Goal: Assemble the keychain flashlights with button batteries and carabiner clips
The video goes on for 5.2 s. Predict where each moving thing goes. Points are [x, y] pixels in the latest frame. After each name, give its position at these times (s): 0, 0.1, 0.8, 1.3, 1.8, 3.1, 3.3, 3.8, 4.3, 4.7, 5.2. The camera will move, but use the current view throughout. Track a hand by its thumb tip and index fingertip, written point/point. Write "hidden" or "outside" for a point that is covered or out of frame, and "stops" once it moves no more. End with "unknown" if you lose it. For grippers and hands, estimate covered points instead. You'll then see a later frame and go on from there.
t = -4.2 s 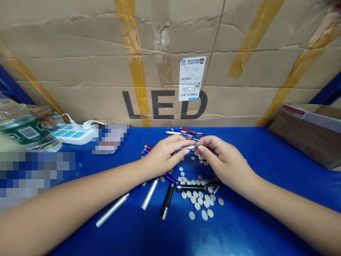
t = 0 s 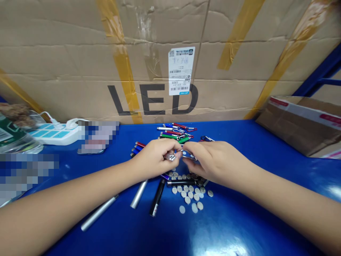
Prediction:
silver keychain flashlight: [170, 156] [170, 155] [182, 152] [181, 148] [179, 145] [171, 126] stops
silver carabiner clip: [188, 155] [188, 153] [188, 143] [188, 143] [187, 144] hidden hidden [188, 134] stops
red keychain flashlight: [141, 144] [141, 144] [141, 144] [141, 144] [141, 144] [141, 144] [141, 144] [146, 140] [168, 145] [169, 144] [172, 144]
button battery: hidden hidden hidden hidden hidden hidden hidden hidden hidden [188, 157] [182, 149]
left hand: [179, 153]/[179, 156] [178, 152]/[177, 156] [179, 152]/[182, 151] [182, 147]/[183, 149] [180, 143]/[183, 144] [155, 138]/[159, 140] [144, 139]/[148, 141] [147, 143]/[149, 145] [174, 157]/[178, 155] stops
right hand: [189, 155]/[189, 155] [187, 155]/[191, 154] [192, 146]/[195, 146] [191, 145]/[194, 146] [188, 149]/[190, 148] [194, 138]/[187, 132] [195, 144]/[186, 142] [204, 164]/[194, 157] [190, 169]/[188, 170] [191, 158]/[186, 157] [186, 157]/[184, 149]

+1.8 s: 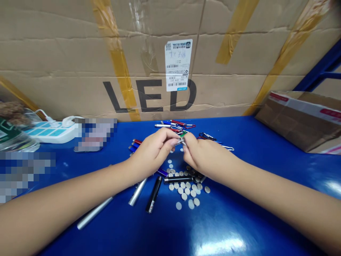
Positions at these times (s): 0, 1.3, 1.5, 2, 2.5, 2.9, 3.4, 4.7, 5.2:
silver keychain flashlight: [175, 142] [167, 123] stops
silver carabiner clip: [184, 141] hidden hidden [186, 130] stops
red keychain flashlight: [138, 142] [138, 142] [138, 142] [142, 137] [164, 142] [165, 141] [168, 141] [166, 137] [168, 141]
button battery: hidden hidden hidden hidden hidden [185, 154] [178, 146] hidden hidden
button battery: hidden hidden hidden hidden hidden hidden hidden [185, 172] [182, 150]
left hand: [176, 139]/[179, 140] [152, 135]/[156, 137] [141, 136]/[145, 139] [144, 141]/[146, 142] [171, 153]/[175, 151] [170, 151]/[174, 149] [172, 152]/[175, 149] [170, 146]/[173, 143] [172, 151]/[176, 148]
right hand: [185, 145]/[188, 145] [191, 135]/[184, 129] [192, 141]/[184, 138] [201, 160]/[191, 154] [188, 166]/[185, 167] [188, 155]/[183, 154] [183, 154]/[181, 146] [189, 170]/[186, 172] [185, 150]/[181, 153]

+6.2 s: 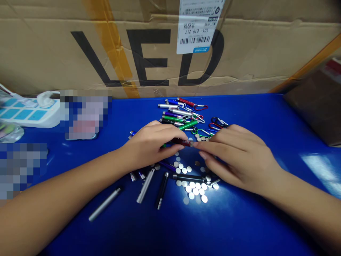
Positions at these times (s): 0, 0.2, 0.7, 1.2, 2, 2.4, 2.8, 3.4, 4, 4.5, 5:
red keychain flashlight: [181, 142] [182, 141] [180, 141] [183, 143] [179, 132] [179, 132] [179, 133] [183, 142] [183, 143] [177, 133] [167, 113]
button battery: hidden hidden [197, 160] [195, 145] hidden hidden hidden hidden hidden hidden hidden
button battery: hidden hidden hidden hidden [200, 143] [199, 142] [199, 144] [198, 147] [193, 144] [186, 132] [173, 108]
left hand: [182, 146]/[186, 143] [182, 145]/[186, 142] [182, 146]/[187, 142] [183, 148]/[188, 143] [179, 137]/[183, 131] [179, 136]/[182, 130] [180, 137]/[183, 131] [182, 145]/[187, 141] [183, 148]/[187, 144] [179, 138]/[183, 133] [170, 118]/[171, 111]
right hand: [203, 155]/[194, 147] [204, 154]/[195, 146] [200, 160]/[197, 161] [196, 148]/[194, 144] [205, 139]/[202, 138] [203, 143]/[201, 142] [200, 146]/[198, 143] [201, 147]/[199, 151] [198, 144]/[195, 145] [198, 146]/[184, 135] [189, 132]/[181, 130]

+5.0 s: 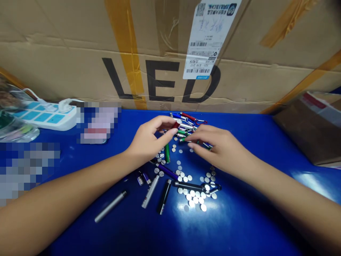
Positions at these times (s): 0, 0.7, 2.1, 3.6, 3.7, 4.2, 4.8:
red keychain flashlight: [174, 126] [170, 121] [191, 161] [188, 148] [189, 147] [181, 144] [180, 146]
left hand: [176, 130]/[177, 124] [171, 126]/[173, 119] [191, 162]/[197, 162] [190, 150]/[186, 150] [188, 149]/[184, 147] [181, 148]/[185, 141] [183, 152]/[186, 143]
right hand: [191, 143]/[184, 141] [170, 137]/[169, 136] [205, 164]/[201, 169] [196, 147]/[204, 161] [196, 144]/[202, 160] [225, 157]/[220, 156] [228, 138]/[224, 139]

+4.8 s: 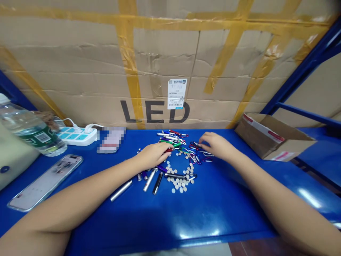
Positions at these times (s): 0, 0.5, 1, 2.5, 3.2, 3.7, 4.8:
red keychain flashlight: [168, 150] [166, 147] [165, 143] [161, 135] [164, 140] [164, 140] hidden
red carabiner clip: [201, 144] [189, 145] [173, 142] hidden [177, 143] hidden hidden
blue keychain flashlight: [145, 151] [145, 151] [145, 151] [145, 151] [145, 151] [150, 150] [167, 150]
left hand: [170, 153]/[173, 149] [170, 149]/[171, 148] [171, 142]/[169, 148] [160, 135]/[163, 133] [154, 144]/[157, 144] [148, 150]/[149, 149] [173, 155]/[173, 152]
right hand: [201, 145]/[200, 146] [187, 146]/[187, 147] [174, 147]/[176, 145] [185, 143]/[188, 147] [185, 146]/[187, 149] [183, 148]/[184, 151] [181, 155]/[181, 155]

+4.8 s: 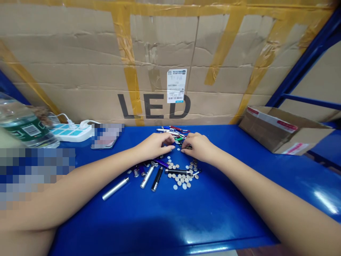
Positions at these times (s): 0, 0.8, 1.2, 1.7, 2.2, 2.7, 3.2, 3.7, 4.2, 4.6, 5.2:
button battery: hidden hidden [184, 154] [176, 138] [176, 140] [175, 141] hidden hidden hidden hidden hidden
button battery: hidden hidden hidden hidden hidden [177, 150] [177, 150] [177, 150] [178, 149] [178, 144] [178, 135]
right hand: [183, 149]/[183, 149] [184, 142]/[183, 142] [186, 155]/[182, 157] [180, 139]/[178, 138] [179, 142]/[176, 139] [180, 144]/[176, 142] [179, 143]/[178, 144] [182, 144]/[175, 143] [181, 147]/[180, 147] [181, 148]/[179, 151] [178, 136]/[178, 139]

